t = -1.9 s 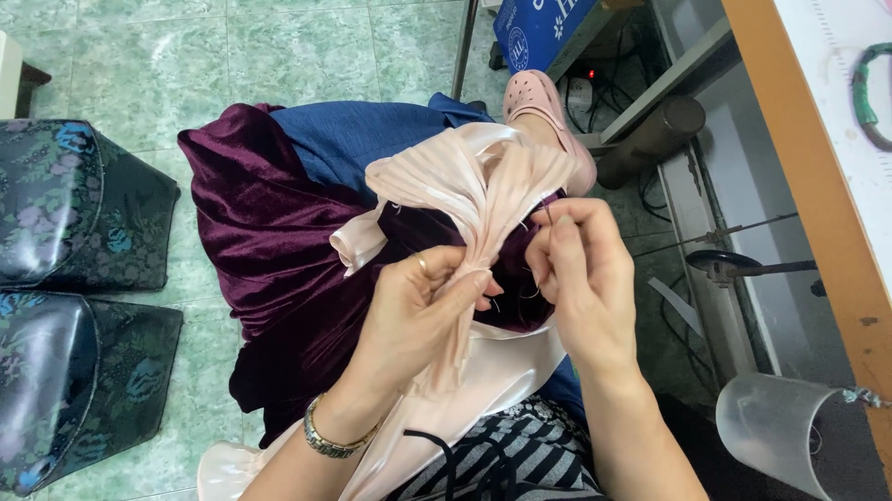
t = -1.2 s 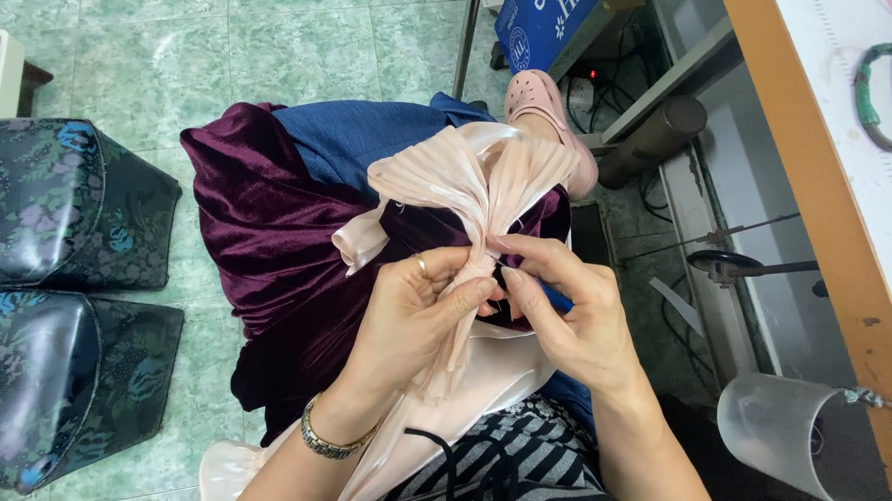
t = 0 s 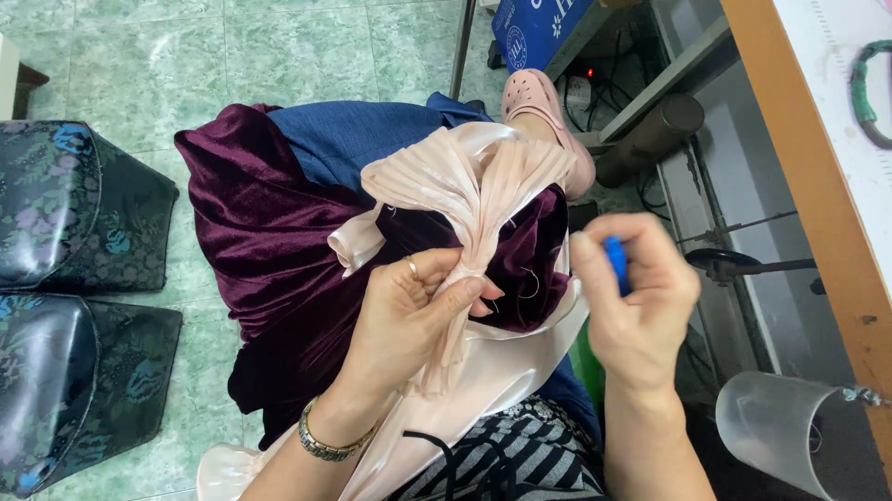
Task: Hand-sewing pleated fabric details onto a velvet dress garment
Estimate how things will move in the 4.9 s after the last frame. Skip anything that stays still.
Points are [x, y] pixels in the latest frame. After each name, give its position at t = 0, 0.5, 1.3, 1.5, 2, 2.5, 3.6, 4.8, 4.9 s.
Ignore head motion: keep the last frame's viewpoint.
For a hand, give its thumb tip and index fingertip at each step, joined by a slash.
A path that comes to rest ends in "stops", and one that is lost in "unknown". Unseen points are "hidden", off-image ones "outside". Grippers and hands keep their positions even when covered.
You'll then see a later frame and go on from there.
blue seam ripper: [615, 259] [565, 288] [541, 304] [541, 304] [549, 284] [593, 255] [531, 278] [552, 254] [529, 260]
right hand: [575, 238]/[576, 244] [524, 271]/[529, 268] [507, 270]/[484, 234] [507, 270]/[482, 241] [512, 262]/[508, 240] [561, 238]/[556, 238] [497, 269]/[497, 269] [506, 242]/[510, 234] [488, 248]/[491, 241]

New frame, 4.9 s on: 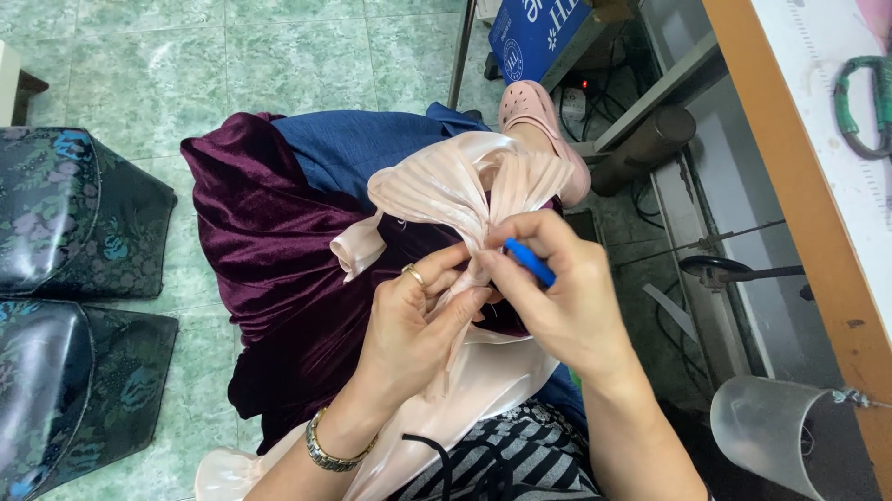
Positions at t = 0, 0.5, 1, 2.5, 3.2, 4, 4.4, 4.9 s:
burgundy velvet dress with pink pleated bow: [390, 264] [385, 270] [398, 283] [394, 272] [392, 261] [419, 300] [430, 306] [427, 309]
blue seam ripper: [527, 260] [557, 244] [581, 260] [573, 268] [576, 268] [561, 248] stops
left hand: [485, 293]/[481, 246] [490, 307]/[475, 252] [391, 219]/[380, 214] [497, 235]/[486, 223] [496, 233]/[492, 216] [482, 223]/[477, 221] [504, 221]/[498, 214] [479, 231]/[479, 225]
right hand: [487, 250]/[491, 242] [526, 229]/[524, 234] [550, 245]/[549, 250] [542, 256]/[541, 261] [546, 255]/[546, 259] [536, 235]/[536, 240] stops

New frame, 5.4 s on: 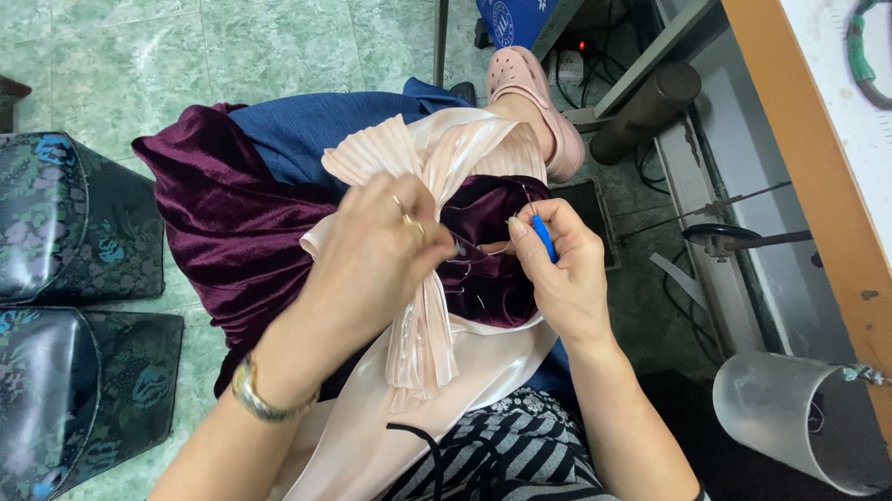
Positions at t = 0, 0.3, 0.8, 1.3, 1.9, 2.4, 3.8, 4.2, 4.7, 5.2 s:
burgundy velvet dress with pink pleated bow: [397, 313] [397, 313] [397, 313] [338, 280] [338, 280] [358, 273] [358, 269] [362, 267] [379, 258] [379, 258]
blue seam ripper: [542, 235] [543, 237] [542, 234] [544, 235] [542, 234] [542, 237] [560, 245] [561, 247] [803, 343] outside
white thread scraps: [460, 248] [461, 258] [475, 258] [469, 267] [482, 267] [472, 298] [494, 238] [499, 243] [710, 281] outside
left hand: [456, 255]/[441, 238] [451, 263]/[435, 257] [467, 261]/[457, 262] [458, 267]/[448, 265] [477, 275]/[460, 277] [466, 299]/[453, 297] [486, 238]/[477, 244] [493, 248]/[486, 249] [706, 283]/[687, 283] outside
right hand: [514, 222]/[517, 231] [514, 222]/[517, 232] [515, 221]/[511, 228] [515, 222]/[511, 227] [519, 221]/[516, 226] [514, 223]/[512, 230] [531, 232]/[528, 241] [533, 235]/[531, 243] [748, 313]/[762, 313] outside

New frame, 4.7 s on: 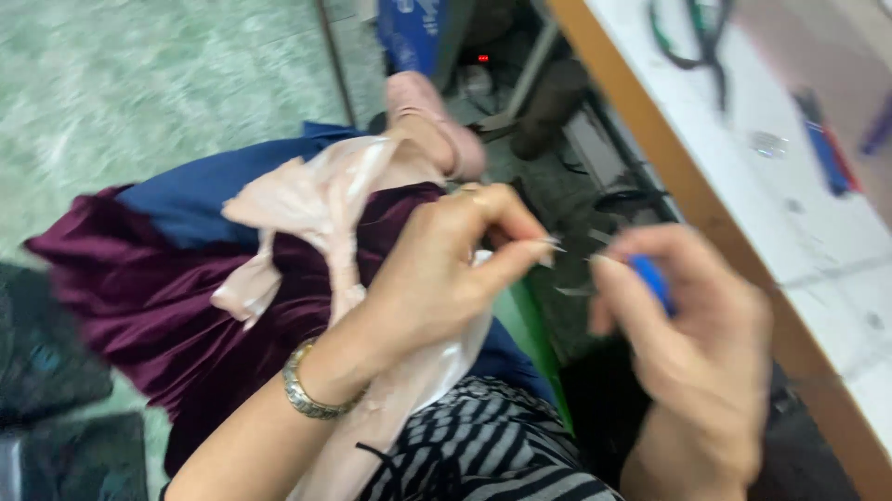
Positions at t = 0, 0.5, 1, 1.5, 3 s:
blue seam ripper: [648, 281] outside outside outside outside
white thread scraps: [555, 246] [839, 350] [846, 340] [849, 333] hidden
left hand: [551, 249]/[539, 253] [846, 339]/[824, 338] [874, 358]/[856, 327] [843, 327]/[828, 318] [751, 308]/[754, 305]
right hand: [603, 266]/[615, 264] outside/[878, 362] [884, 357]/[844, 358] outside/[865, 355] outside/[884, 331]

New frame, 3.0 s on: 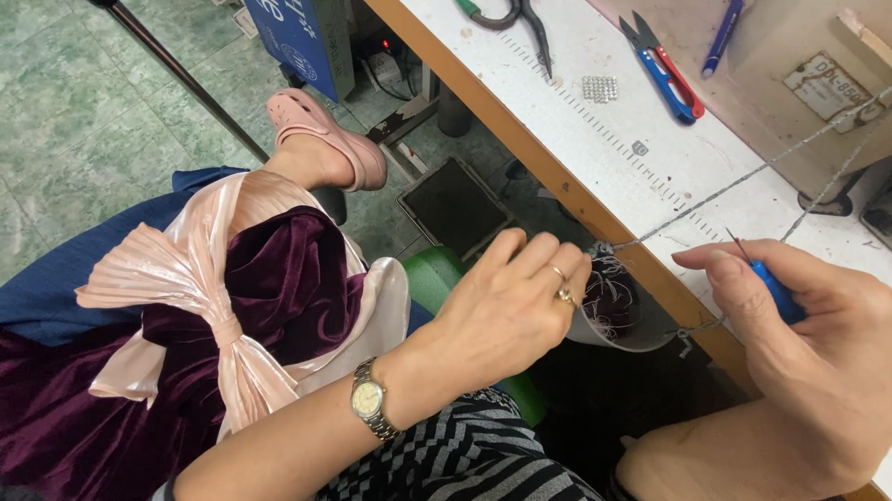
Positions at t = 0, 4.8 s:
blue seam ripper: [774, 289] [125, 389]
right hand: [718, 254]/[689, 262] [58, 404]/[95, 398]

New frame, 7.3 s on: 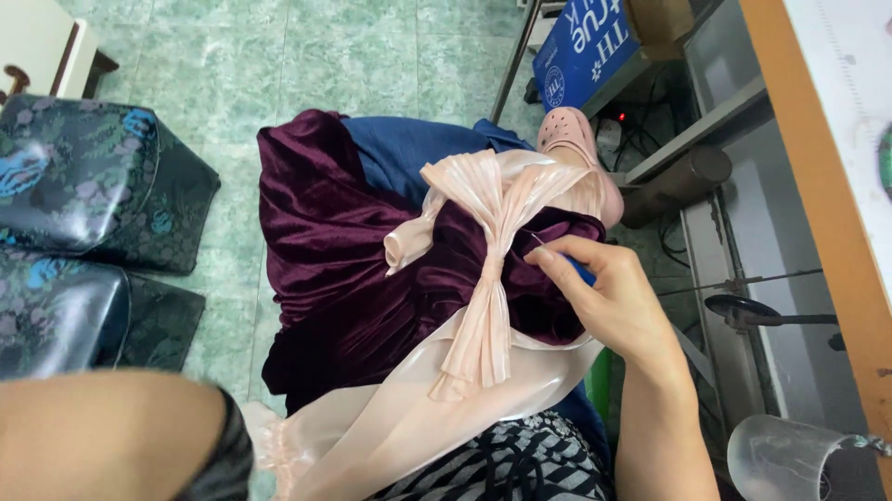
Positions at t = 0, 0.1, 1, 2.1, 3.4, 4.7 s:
burgundy velvet dress with pink pleated bow: [425, 292] [425, 292] [443, 286] [433, 273] [425, 295] [426, 282]
blue seam ripper: [577, 269] [580, 267] [578, 308] outside hidden hidden
right hand: [537, 244]/[522, 257] [542, 247]/[531, 258] [536, 296]/[553, 326] outside [534, 336]/[527, 321] [537, 303]/[537, 306]

